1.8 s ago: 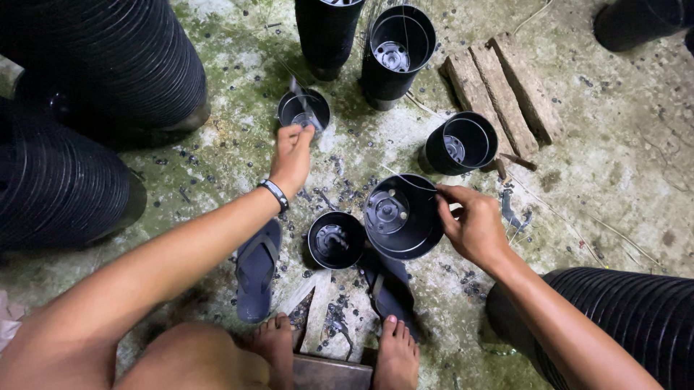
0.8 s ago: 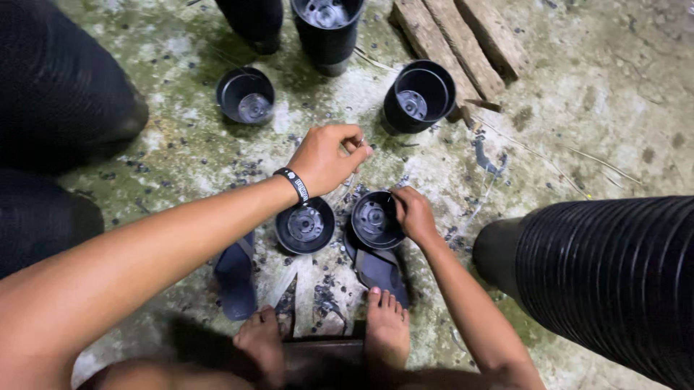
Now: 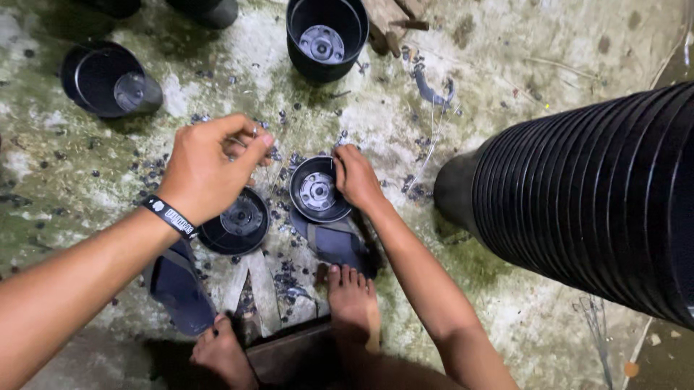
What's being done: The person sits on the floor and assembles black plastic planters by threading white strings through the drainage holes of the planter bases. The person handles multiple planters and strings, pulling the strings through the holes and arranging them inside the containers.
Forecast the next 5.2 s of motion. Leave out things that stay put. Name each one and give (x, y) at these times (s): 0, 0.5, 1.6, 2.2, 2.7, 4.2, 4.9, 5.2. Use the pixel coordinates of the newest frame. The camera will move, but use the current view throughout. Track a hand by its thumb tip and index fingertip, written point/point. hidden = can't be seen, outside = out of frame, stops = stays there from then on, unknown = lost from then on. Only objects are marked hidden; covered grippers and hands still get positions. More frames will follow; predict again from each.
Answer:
black plastic planter: (321, 190) (318, 196) (318, 200) (317, 200) (316, 203) (319, 209) (322, 228) (310, 233)
white wire hanger strings: (258, 135) (254, 128) (246, 112) (246, 112) (239, 109) (194, 54) (223, 41) (125, 38)
left hand: (271, 142)/(263, 146) (263, 131)/(258, 136) (255, 113)/(246, 120) (254, 115)/(246, 120) (249, 112)/(241, 115) (233, 103)/(226, 89) (285, 194)/(293, 174) (289, 195)/(290, 181)
right hand: (337, 162)/(337, 157) (331, 170)/(329, 159) (320, 172)/(323, 167) (320, 173)/(321, 164) (316, 177)/(318, 169) (316, 175)/(318, 170) (305, 179)/(302, 174) (294, 190)/(296, 179)

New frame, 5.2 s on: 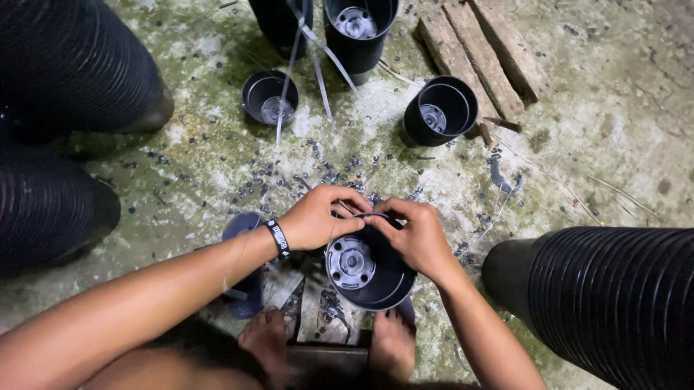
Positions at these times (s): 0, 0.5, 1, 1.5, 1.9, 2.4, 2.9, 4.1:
black plastic planter: (371, 263) (364, 264) (352, 264) (351, 263) (352, 263) (359, 265) (363, 266) (357, 266)
white wire hanger strings: (298, 70) (288, 99) (305, 105) (335, 92) (339, 100) (280, 103) (301, 108) (338, 105)

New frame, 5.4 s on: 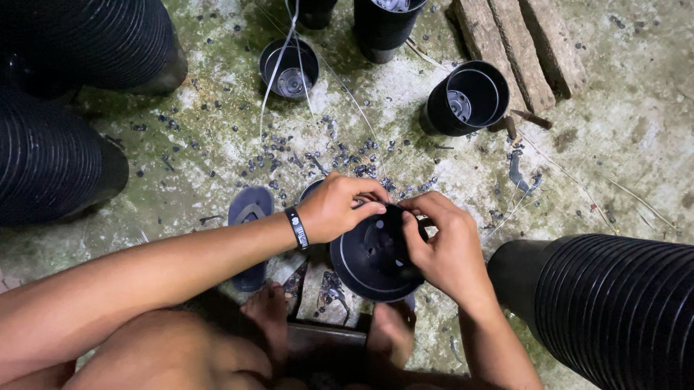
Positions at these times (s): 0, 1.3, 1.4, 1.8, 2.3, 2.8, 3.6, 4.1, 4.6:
black plastic planter: (378, 253) (371, 254) (370, 254) (371, 256) (363, 263) (361, 269) (369, 265) (362, 266) (368, 261)
white wire hanger strings: (301, 65) (322, 60) (324, 60) (332, 59) (343, 60) (370, 69) (392, 72) (408, 69) (358, 68)
left hand: (382, 209)/(385, 201) (384, 211)/(379, 202) (384, 210)/(378, 203) (385, 214)/(379, 206) (379, 224)/(379, 215) (376, 228)/(381, 218) (380, 223)/(378, 217) (378, 227)/(381, 220) (376, 217)/(373, 213)
right hand: (407, 216)/(403, 209) (400, 220)/(398, 205) (400, 219)/(398, 204) (396, 216)/(396, 206) (390, 217)/(391, 216) (387, 223)/(390, 222) (390, 219)/(392, 217) (392, 219)/(391, 222) (393, 209)/(394, 208)

